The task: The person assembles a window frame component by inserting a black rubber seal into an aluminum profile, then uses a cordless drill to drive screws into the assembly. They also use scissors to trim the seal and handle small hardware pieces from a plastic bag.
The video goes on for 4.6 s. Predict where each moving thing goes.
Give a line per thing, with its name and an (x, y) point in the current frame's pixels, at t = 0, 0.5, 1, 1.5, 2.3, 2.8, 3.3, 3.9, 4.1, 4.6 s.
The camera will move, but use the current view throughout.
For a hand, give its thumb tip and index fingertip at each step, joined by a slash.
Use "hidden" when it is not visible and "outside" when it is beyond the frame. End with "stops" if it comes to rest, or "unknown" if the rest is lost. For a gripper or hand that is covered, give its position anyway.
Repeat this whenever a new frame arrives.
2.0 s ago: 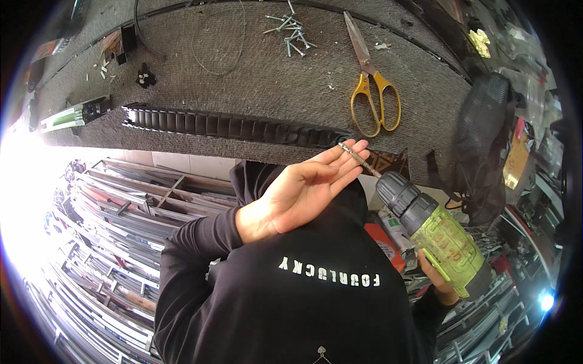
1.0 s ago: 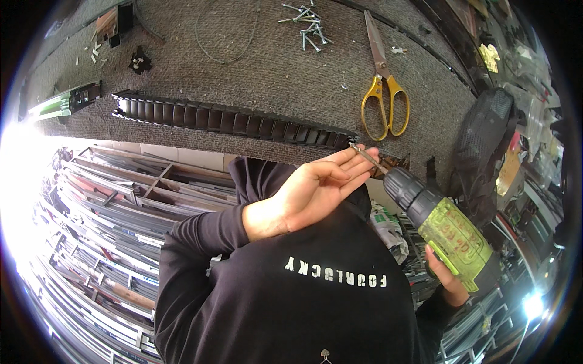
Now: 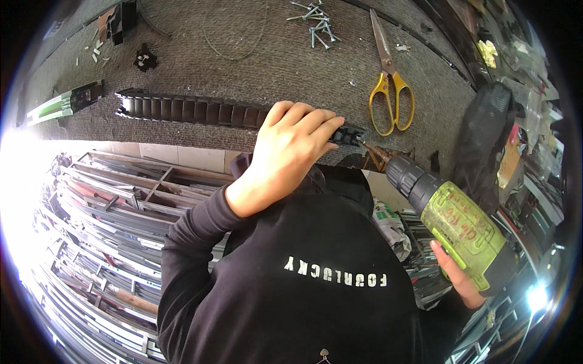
green cordless drill: (455, 221) (471, 220) (493, 177) (451, 79) (440, 92) stops
black segmented plastic strip: (237, 115) (237, 115) (235, 111) (229, 90) (153, 139) (245, 240) (357, 250) (373, 262) (366, 262) (411, 236)
thin metal wire: hidden hidden hidden hidden hidden hidden (142, 120) (437, 240) (467, 241) (505, 241)
left hand: (329, 147)/(339, 119) (332, 146)/(341, 119) (332, 149)/(343, 121) (208, 150)/(158, 108) (66, 155)/(71, 121) (112, 120)/(112, 103) (165, 92)/(151, 90) (458, 242)/(445, 236) (479, 254)/(471, 245) (502, 246)/(496, 237)
right hand: (436, 253)/(448, 226) (460, 258)/(464, 233) (476, 206)/(474, 201) (449, 101)/(468, 80) (165, 203)/(146, 135) (256, 279)/(279, 170) (339, 273)/(347, 243) (369, 275)/(371, 271) (371, 273)/(369, 269) (417, 250)/(414, 245)

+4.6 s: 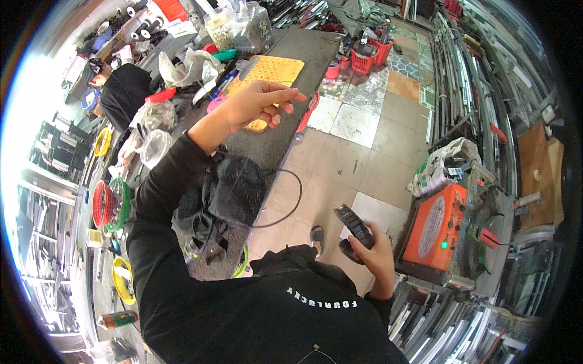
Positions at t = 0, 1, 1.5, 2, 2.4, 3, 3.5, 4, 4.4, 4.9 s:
black segmented plastic strip: (355, 229) (362, 169) (369, 169) (357, 179) (352, 186) (349, 195) (345, 197) (340, 202) (329, 208) (322, 211)
thin metal wire: (290, 86) (332, 176) hidden hidden hidden hidden (286, 236) (281, 245) (247, 267) (263, 257)
left hand: (295, 91)/(301, 102) (330, 179)/(331, 172) (342, 190)/(345, 176) (336, 199)/(339, 185) (334, 201)/(334, 191) (335, 207)/(339, 196) (335, 212)/(336, 201) (329, 216)/(332, 208) (322, 224)/(322, 217) (317, 227)/(316, 220)
right hand: (350, 240)/(355, 234) (367, 183)/(367, 160) (380, 182)/(371, 156) (368, 193)/(359, 168) (361, 196)/(353, 174) (356, 205)/(346, 183) (351, 205)/(347, 184) (341, 207)/(338, 196) (332, 210)/(327, 201) (329, 212)/(320, 202)

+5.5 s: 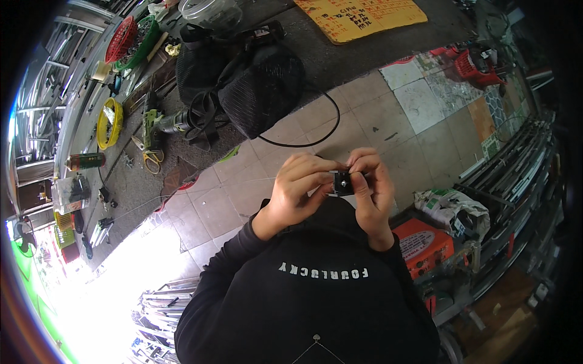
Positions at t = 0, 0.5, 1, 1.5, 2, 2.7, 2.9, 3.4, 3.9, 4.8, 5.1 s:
black segmented plastic strip: (343, 183) (331, 176) (310, 187) (207, 241) (130, 269) (87, 240) (87, 232) (95, 223) (102, 220) (104, 223) (121, 224)
thin metal wire: (246, 179) (241, 185) (214, 192) (202, 213) (162, 288) (176, 246) (100, 230) (88, 247) (97, 239) hidden hidden
left hand: (330, 187)/(328, 181) (327, 182)/(323, 156) (313, 193)/(313, 176) (228, 227)/(224, 219) outside (163, 300)/(161, 301) (118, 239)/(113, 229) (78, 259)/(81, 257) (90, 275)/(90, 262) (114, 228)/(110, 218) (113, 228)/(108, 219)
right hand: (351, 173)/(351, 168) (334, 167)/(339, 163) (313, 182)/(315, 178) (225, 227)/(222, 209) (154, 262)/(143, 251) (104, 235)/(100, 224) (106, 231)/(101, 217) (111, 224)/(107, 212) (117, 224)/(115, 213) (119, 233)/(116, 218) (129, 240)/(135, 224)

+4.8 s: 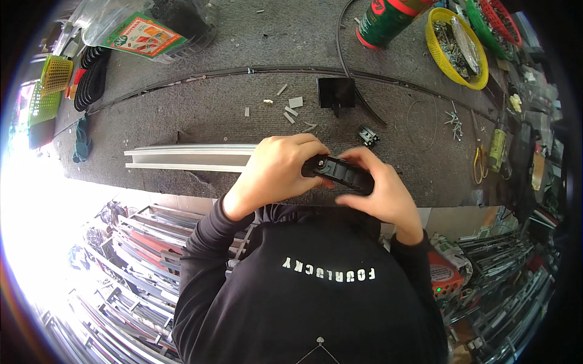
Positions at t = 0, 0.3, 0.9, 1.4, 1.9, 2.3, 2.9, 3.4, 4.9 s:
black segmented plastic strip: (346, 174) (368, 190) (371, 163) (337, 163) (328, 159) (332, 163) (330, 166) (306, 165) (320, 155)
aluminum profile with black end cap: (219, 157) (218, 157) (218, 155) (210, 155) (208, 156) (201, 154) (197, 156) (198, 156) (208, 149)
left hand: (323, 183)/(322, 154) (324, 182)/(324, 156) (322, 170)/(313, 158) (299, 171)/(301, 145) (307, 185)/(301, 139) (232, 134)/(238, 127) (265, 162)/(256, 140) (253, 146)/(253, 141) (239, 164)/(231, 158)
right hand: (343, 203)/(351, 167) (403, 237)/(404, 207) (413, 182)/(401, 151) (354, 181)/(351, 153) (316, 168)/(308, 152) (355, 186)/(353, 148) (329, 166)/(310, 148) (310, 111)/(305, 109) (308, 169)/(312, 146)

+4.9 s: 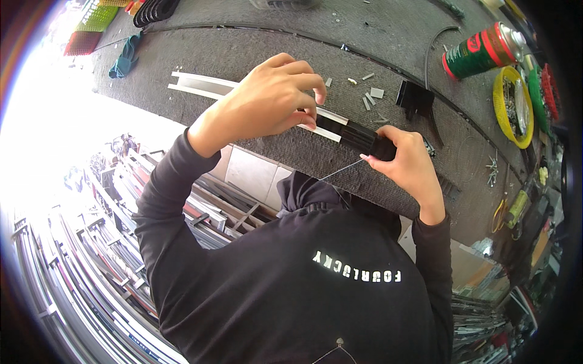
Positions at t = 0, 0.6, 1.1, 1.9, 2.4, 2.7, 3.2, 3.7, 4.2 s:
black segmented plastic strip: (386, 148) (386, 148) (383, 148) (387, 153) (378, 143) (380, 144) (243, 92) (237, 84) (371, 164)
aluminum profile with black end cap: (269, 104) (269, 99) (274, 103) (267, 102) (258, 88) (260, 88) (258, 91) (265, 93) (276, 94)
thin metal wire: (343, 169) (343, 170) (236, 115) (187, 109) stops
left hand: (308, 126)/(303, 117) (299, 113)/(306, 110) (70, 163)/(78, 170) (206, 121)/(190, 89) (316, 127)/(322, 109) (317, 127)/(323, 111) (312, 129)/(327, 109) (306, 135)/(327, 113) (298, 152)/(352, 113)
right hand: (367, 158)/(378, 138) (367, 156)/(380, 138) (366, 157)/(381, 137) (412, 186)/(426, 161) (387, 166)/(399, 136) (391, 166)/(403, 142) (358, 155)/(369, 116) (343, 160)/(352, 136) (347, 159)/(348, 152)

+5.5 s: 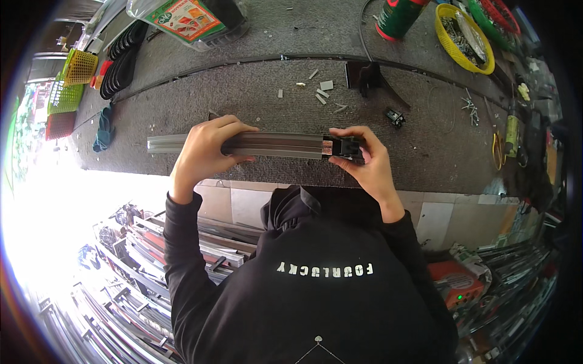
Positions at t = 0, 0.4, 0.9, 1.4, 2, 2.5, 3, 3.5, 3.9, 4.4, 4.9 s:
aluminum profile with black end cap: (255, 145) (250, 145) (251, 146) (251, 147) (248, 150) (246, 146) (249, 143) (252, 143) (250, 142) (241, 147) (245, 145)
left hand: (248, 160)/(255, 129) (298, 158)/(295, 132) (294, 160)/(291, 133) (299, 160)/(294, 135) (300, 163)/(298, 137) (306, 163)/(300, 137) (283, 159)/(275, 129) (271, 160)/(266, 132) (273, 157)/(268, 132) (336, 169)/(320, 132) (318, 154)/(313, 139)
right hand: (331, 163)/(338, 135) (326, 159)/(333, 134) (328, 161)/(332, 137) (326, 164)/(330, 139) (320, 164)/(330, 134) (373, 127)/(317, 122) (328, 174)/(335, 122) (318, 173)/(325, 123) (300, 178)/(326, 112) (420, 143)/(429, 119) (516, 166)/(522, 144)

